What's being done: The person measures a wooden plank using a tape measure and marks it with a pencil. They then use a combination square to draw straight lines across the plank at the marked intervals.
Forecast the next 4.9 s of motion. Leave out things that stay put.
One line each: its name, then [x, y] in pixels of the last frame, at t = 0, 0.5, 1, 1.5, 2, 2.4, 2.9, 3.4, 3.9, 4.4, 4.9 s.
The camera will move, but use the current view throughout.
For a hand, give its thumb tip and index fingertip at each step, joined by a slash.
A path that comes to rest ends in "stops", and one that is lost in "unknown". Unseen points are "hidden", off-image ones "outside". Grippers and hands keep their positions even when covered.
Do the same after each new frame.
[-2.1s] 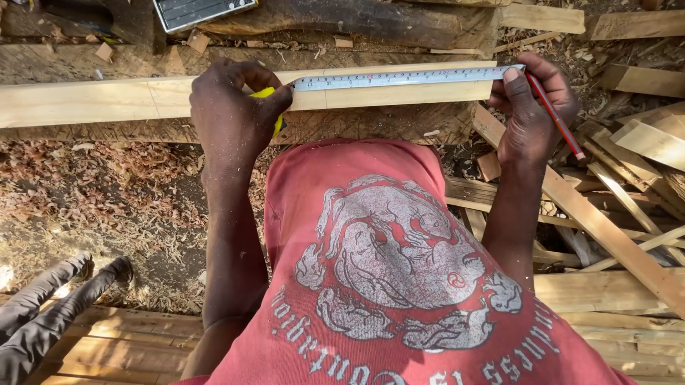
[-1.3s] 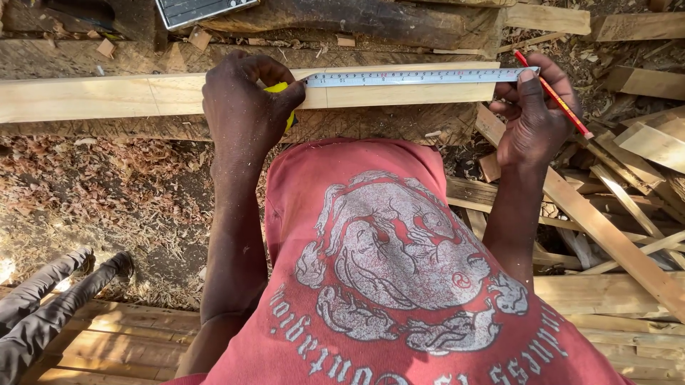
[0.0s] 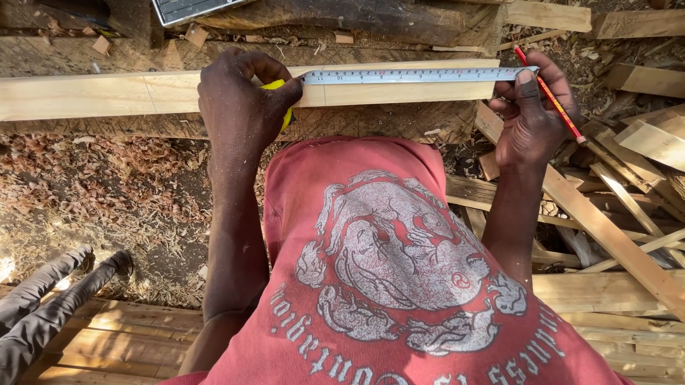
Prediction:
yellow tape measure: [278, 94] [279, 94] [279, 95] [269, 94] [240, 99] [240, 99] [239, 97] [237, 97] [236, 97] [209, 101] [214, 98]
red pencil: [550, 94] [548, 94] [551, 94] [548, 93] [537, 92] [535, 91] [532, 96] [537, 95] [533, 93] [535, 124] [408, 130]
left hand: [294, 88]/[290, 86] [294, 88]/[289, 87] [293, 88]/[288, 86] [285, 86]/[277, 82] [259, 91]/[250, 84] [257, 91]/[251, 86] [256, 89]/[249, 83] [255, 90]/[249, 84] [257, 88]/[247, 83] [234, 88]/[220, 93] [236, 83]/[217, 91]
right hand: [523, 70]/[531, 57] [525, 72]/[531, 57] [526, 73]/[533, 57] [514, 71]/[526, 57] [498, 74]/[507, 61] [498, 74]/[507, 60] [495, 79]/[503, 67] [494, 77]/[502, 70] [489, 74]/[505, 64] [551, 105]/[515, 96] [375, 88]/[370, 67]

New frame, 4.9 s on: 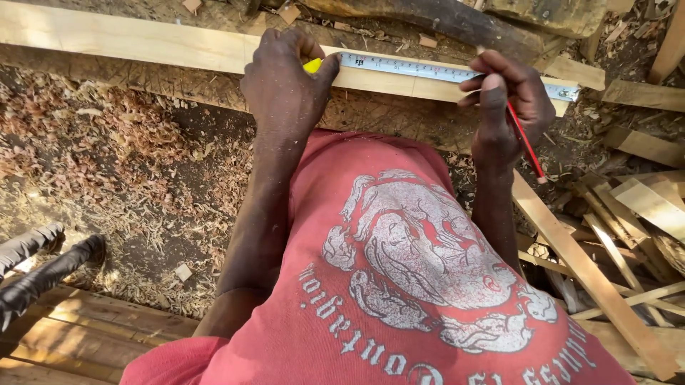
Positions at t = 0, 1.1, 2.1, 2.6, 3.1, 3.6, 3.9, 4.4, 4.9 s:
red pencil: [515, 121] [490, 91] [659, 119] [604, 122] [519, 137] [485, 131] [485, 128] stops
left hand: [337, 56]/[317, 61] [329, 43]/[321, 50] [333, 61]/[316, 64] [336, 61]/[317, 64] [337, 61]/[320, 66] [334, 63]/[318, 65] [333, 64]/[318, 65] [335, 63]/[319, 61] [338, 67]/[315, 65]
right hand: [494, 76]/[487, 58] [464, 60]/[477, 57] [609, 68]/[635, 56] [584, 84]/[598, 75] [470, 83]/[473, 77] [441, 93]/[449, 101] [442, 91]/[448, 100] [442, 92]/[450, 105] [442, 88]/[451, 105]

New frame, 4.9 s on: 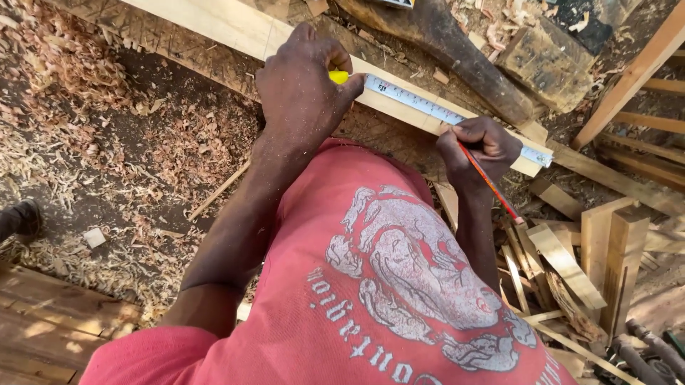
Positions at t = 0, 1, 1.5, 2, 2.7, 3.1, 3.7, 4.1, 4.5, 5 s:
yellow tape measure: [338, 77] [338, 77] [338, 78] [212, 28] [159, 1] stops
red pencil: [485, 178] [447, 165] [452, 171] [458, 181] [335, 111] [334, 116] [333, 117] [325, 116] [329, 118] [331, 120]
left hand: [363, 80]/[341, 71] [358, 79]/[342, 74] [355, 79]/[340, 75] [183, 32]/[159, 29] [184, 8]/[170, 1] [180, 8]/outside [181, 10]/[167, 0] [183, 6]/outside stops
right hand: [450, 127]/[456, 146] [418, 117]/[426, 135] [416, 122]/[424, 137] [408, 130]/[420, 141] [287, 61]/[303, 81] [294, 65]/[306, 79] [293, 64]/[307, 81] [288, 61]/[305, 81] [291, 64]/[308, 81] [294, 65]/[308, 82]

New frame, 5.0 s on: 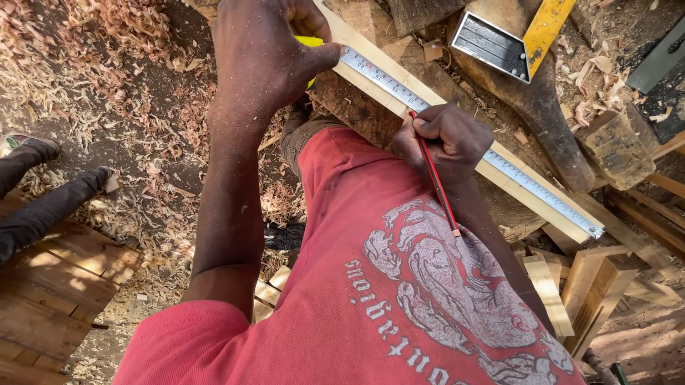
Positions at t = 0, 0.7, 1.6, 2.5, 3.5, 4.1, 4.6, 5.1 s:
yellow tape measure: [309, 43] [310, 41] [311, 43] [314, 41] outside outside outside outside
red pencil: [435, 174] [435, 171] [414, 152] [403, 150] [378, 137] [566, 269] [534, 214] [496, 146]
left hand: [337, 50]/[324, 40] [336, 49]/[325, 42] [330, 52]/[324, 39] [328, 52]/[321, 42] outside outside outside outside
right hand: [410, 115]/[423, 136] [411, 112]/[427, 138] [382, 97]/[395, 115] [378, 97]/[390, 115] [337, 61]/[353, 83] [589, 237]/[608, 248] [554, 148]/[561, 142] unknown

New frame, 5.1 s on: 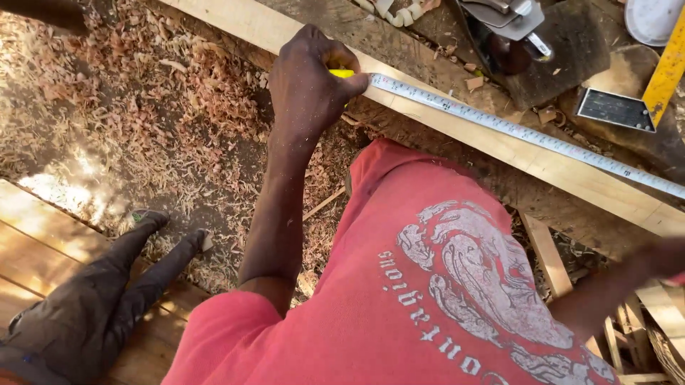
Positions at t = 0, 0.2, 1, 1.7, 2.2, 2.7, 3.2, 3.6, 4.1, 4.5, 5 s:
yellow tape measure: [341, 74] [344, 71] [327, 78] [364, 72] [363, 69] [366, 68] [366, 66] [364, 69] [483, 126] [461, 71] outside
red pencil: [649, 198] [627, 174] outside [682, 263] [634, 220] [486, 141] [469, 150] [473, 154] outside [637, 118] outside
try square with yellow blade: [653, 94] [653, 94] [653, 94] [653, 94] [653, 94] [653, 94] [653, 94] [653, 94] [653, 94] [645, 98] outside
left hand: [367, 81]/[356, 75] [371, 80]/[358, 71] [387, 80]/[382, 66] [389, 77]/[375, 69] [392, 75]/[378, 65] [389, 71]/[378, 65] [388, 69]/[376, 61] [393, 72]/[376, 62] [499, 136]/[497, 133] [487, 92]/[492, 85] outside

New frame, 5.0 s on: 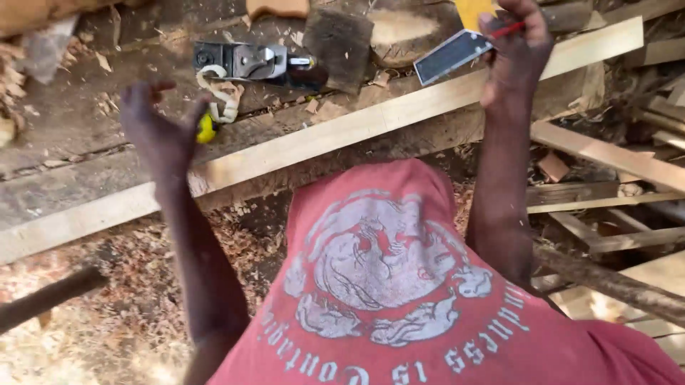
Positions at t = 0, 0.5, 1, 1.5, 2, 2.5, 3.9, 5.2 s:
red pencil: [506, 30] [442, 158] [497, 157] [441, 131] [471, 169] [420, 151] [534, 160] [414, 147]
try square with yellow blade: [471, 30] [398, 107] [383, 99] [386, 108] [352, 120] [357, 125] [432, 98] [355, 118]
long pale wooden plank: [321, 137] [321, 137] [321, 137] [281, 145] [247, 155] [248, 156] [316, 130] [255, 156]
left hand: [220, 97]/[189, 93] [397, 170]/[394, 91] [397, 161]/[401, 123] [387, 161]/[399, 126] [350, 178]/[367, 141] [349, 176]/[373, 141] [424, 158]/[441, 119] [350, 177]/[367, 141]
right hand: [484, 21]/[508, 2] [423, 145]/[437, 141] [484, 128]/[454, 116] [415, 117]/[416, 107] [438, 158]/[437, 154] [400, 143]/[395, 128] [516, 140]/[505, 136] [395, 139]/[388, 121]

